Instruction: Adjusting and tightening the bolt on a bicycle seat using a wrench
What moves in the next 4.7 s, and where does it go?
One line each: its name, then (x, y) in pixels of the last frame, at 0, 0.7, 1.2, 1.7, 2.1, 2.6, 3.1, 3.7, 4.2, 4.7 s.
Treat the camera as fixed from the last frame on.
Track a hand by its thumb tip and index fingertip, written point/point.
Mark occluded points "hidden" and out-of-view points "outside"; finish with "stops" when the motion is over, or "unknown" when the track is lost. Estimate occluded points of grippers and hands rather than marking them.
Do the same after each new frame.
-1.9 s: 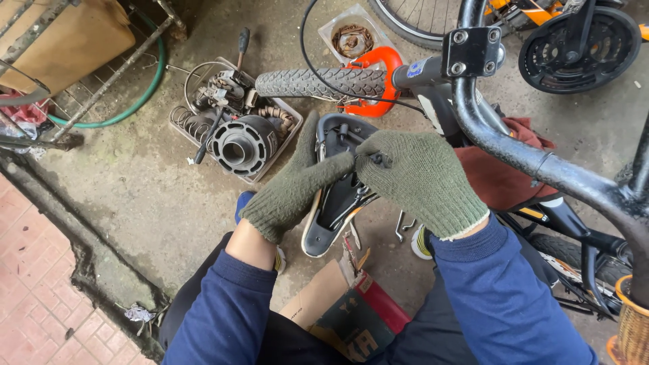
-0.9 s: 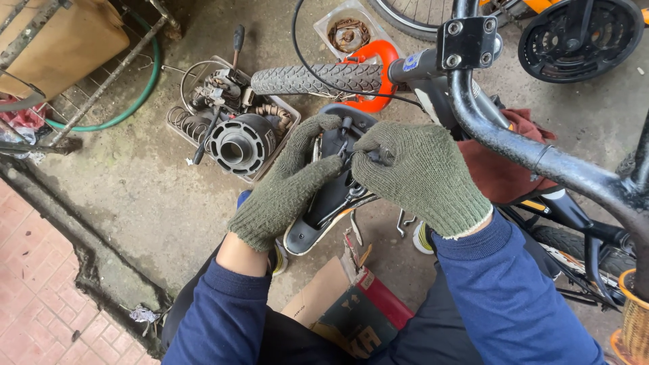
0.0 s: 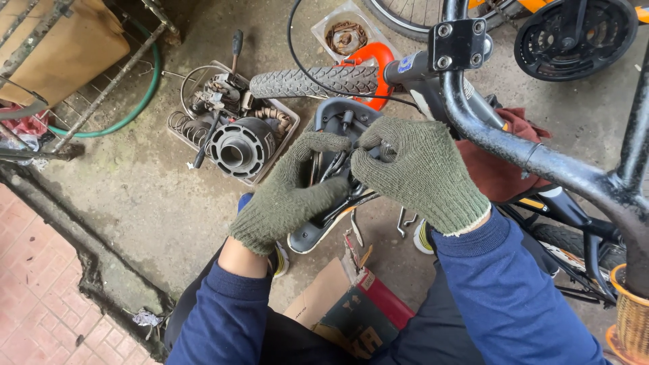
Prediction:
grey-black bicycle saddle with clamp: (333, 168) (338, 168) (339, 167) (326, 143) (323, 135) (316, 128) (314, 127) (313, 126) (320, 126) (328, 131)
metal clamp bolt: (381, 152) (387, 151) (387, 156) (413, 127) (359, 142) (347, 142) (345, 142) (344, 141) (354, 140) (354, 141)
left hand: (362, 178)/(345, 134) (373, 208)/(354, 145) (361, 211)/(346, 147) (325, 171)/(310, 121) (327, 162)/(297, 116) (337, 159)/(291, 125) (341, 160)/(294, 128) (342, 162)/(300, 116) (353, 167)/(321, 122) (337, 159)/(327, 120)
right hand: (355, 154)/(363, 151) (355, 154)/(362, 150) (372, 162)/(357, 143) (401, 131)/(399, 94) (373, 154)/(379, 133) (364, 145)/(366, 129) (351, 149)/(358, 120) (358, 143)/(357, 134) (371, 135)/(368, 133) (366, 135)/(372, 140)

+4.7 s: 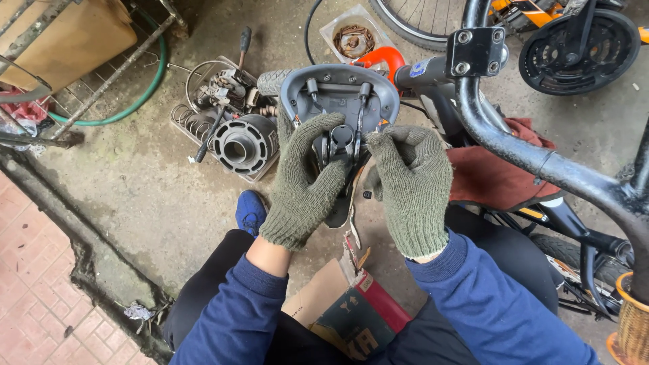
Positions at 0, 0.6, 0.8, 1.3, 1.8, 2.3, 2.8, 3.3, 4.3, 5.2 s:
left hand: (346, 158)/(339, 119) (343, 155)/(335, 121) (345, 155)/(336, 121) (348, 156)/(339, 120) (358, 152)/(349, 111) (344, 150)/(353, 115) (329, 140)/(339, 116) (324, 136)/(328, 113) (328, 147)/(343, 125) (326, 145)/(342, 122)
right hand: (377, 136)/(382, 141) (383, 146)/(391, 140) (389, 139)/(388, 140) (383, 136)/(380, 139) (386, 134)/(384, 135) (387, 140)/(381, 142) (388, 152)/(381, 135) (380, 154)/(378, 130) (387, 164)/(387, 149) (422, 157)/(422, 142)

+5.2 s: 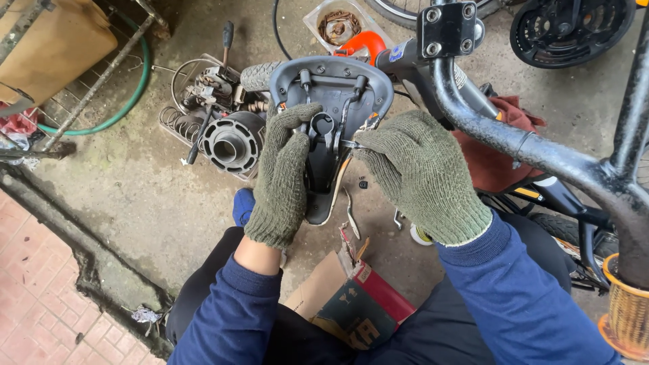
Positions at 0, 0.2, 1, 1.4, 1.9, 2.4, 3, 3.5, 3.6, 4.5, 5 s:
grey-black bicycle saddle with clamp: (327, 129) (330, 131) (330, 122) (329, 119) (335, 122) (333, 117) (328, 116) (333, 116) (333, 116) (335, 126) (336, 126)
metal clamp bolt: (349, 144) (350, 143) (359, 134) (359, 135) (358, 132) (351, 128) (341, 130) (334, 129) (334, 128) (338, 146) (337, 146)
left hand: (302, 140)/(317, 114) (305, 137)/(320, 112) (309, 139)/(267, 87) (320, 153)/(263, 85) (306, 134)/(281, 78) (313, 139)/(271, 81) (309, 147)/(266, 76) (315, 147)/(274, 77) (314, 144)/(276, 78) (323, 160)/(284, 79) (312, 142)/(288, 82)
right hand: (404, 143)/(403, 128) (370, 153)/(363, 139) (373, 144)/(373, 124) (378, 146)/(377, 127) (377, 146)/(379, 128) (375, 144)/(379, 128) (368, 142)/(375, 124) (371, 145)/(376, 126) (369, 146)/(375, 126) (345, 169)/(356, 113) (344, 167)/(358, 117)

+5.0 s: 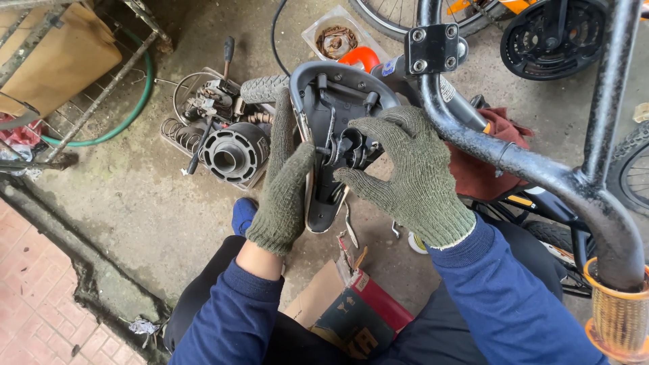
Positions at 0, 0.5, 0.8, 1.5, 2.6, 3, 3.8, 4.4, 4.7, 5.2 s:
grey-black bicycle saddle with clamp: (336, 136) (337, 134) (337, 138) (355, 155) (320, 131) (322, 131) (324, 127) (311, 127) (319, 130) (321, 134)
metal clamp bolt: (337, 154) (339, 155) (338, 156) hidden (321, 140) (326, 144) (329, 144) (322, 132) hidden hidden
left hand: (313, 151)/(291, 93) (321, 152)/(292, 93) (312, 143)/(296, 96) (348, 177)/(330, 109) (292, 130)/(291, 88) (293, 136)/(288, 94) (297, 131)/(280, 91) (302, 134)/(266, 91) (325, 143)/(276, 97) (323, 143)/(279, 98)
right hand: (343, 174)/(356, 127) (343, 177)/(353, 125) (344, 177)/(352, 125) (363, 201)/(367, 177) (354, 173)/(359, 127) (357, 157)/(360, 136) (361, 157)/(362, 135) (349, 175)/(338, 165) (343, 200)/(333, 186) (342, 199)/(335, 184)

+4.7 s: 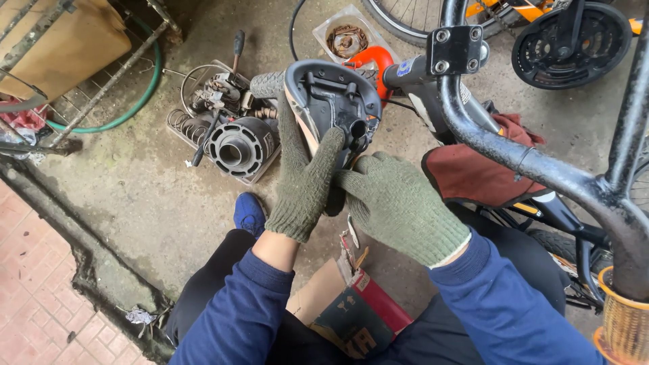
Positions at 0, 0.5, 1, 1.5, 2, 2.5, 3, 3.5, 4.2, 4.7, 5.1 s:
grey-black bicycle saddle with clamp: (333, 126) (334, 130) (341, 131) (339, 134) (330, 129) (333, 159) (337, 152) (335, 133) (337, 131) (332, 125) (344, 134)
metal clamp bolt: hidden hidden hidden hidden (335, 138) (348, 169) (345, 163) (340, 145) (340, 141) (338, 138) (349, 146)
left hand: (338, 139)/(290, 90) (335, 139)/(292, 92) (345, 140)/(302, 91) (353, 126)/(295, 91) (317, 130)/(298, 85) (326, 146)/(329, 107) (323, 134)/(330, 98) (305, 121)/(312, 87) (311, 124)/(308, 88) (310, 123)/(301, 86) (325, 134)/(312, 93)
right hand: (352, 198)/(343, 183) (351, 196)/(345, 181) (355, 199)/(350, 173) (349, 210)/(342, 181) (369, 185)/(359, 145) (364, 198)/(346, 151) (356, 194)/(352, 136) (361, 166)/(369, 150) (365, 163)/(373, 148) (363, 159)/(381, 124) (353, 167)/(359, 115)

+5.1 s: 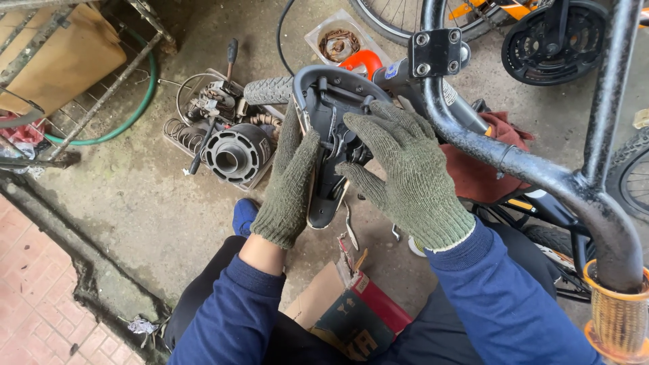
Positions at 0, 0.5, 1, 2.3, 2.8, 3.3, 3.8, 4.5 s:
grey-black bicycle saddle with clamp: (335, 139) (338, 139) (348, 148) (337, 141) (322, 128) (326, 136) (326, 133) (321, 119)
metal clamp bolt: (340, 150) (343, 152) (362, 138) (345, 137) (325, 126) (321, 131) (322, 132) (332, 124)
left hand: (316, 139)/(302, 99) (320, 142)/(307, 102) (333, 155)/(317, 109) (318, 150)/(308, 103) (289, 141)/(296, 105) (285, 146)/(304, 141) (287, 148)/(304, 139) (312, 131)/(291, 107)
right hand: (344, 170)/(348, 120) (344, 167)/(353, 119) (359, 153)/(369, 105) (343, 172)/(365, 103) (357, 153)/(390, 91) (373, 146)/(378, 116) (376, 152)/(374, 122) (349, 158)/(357, 121)

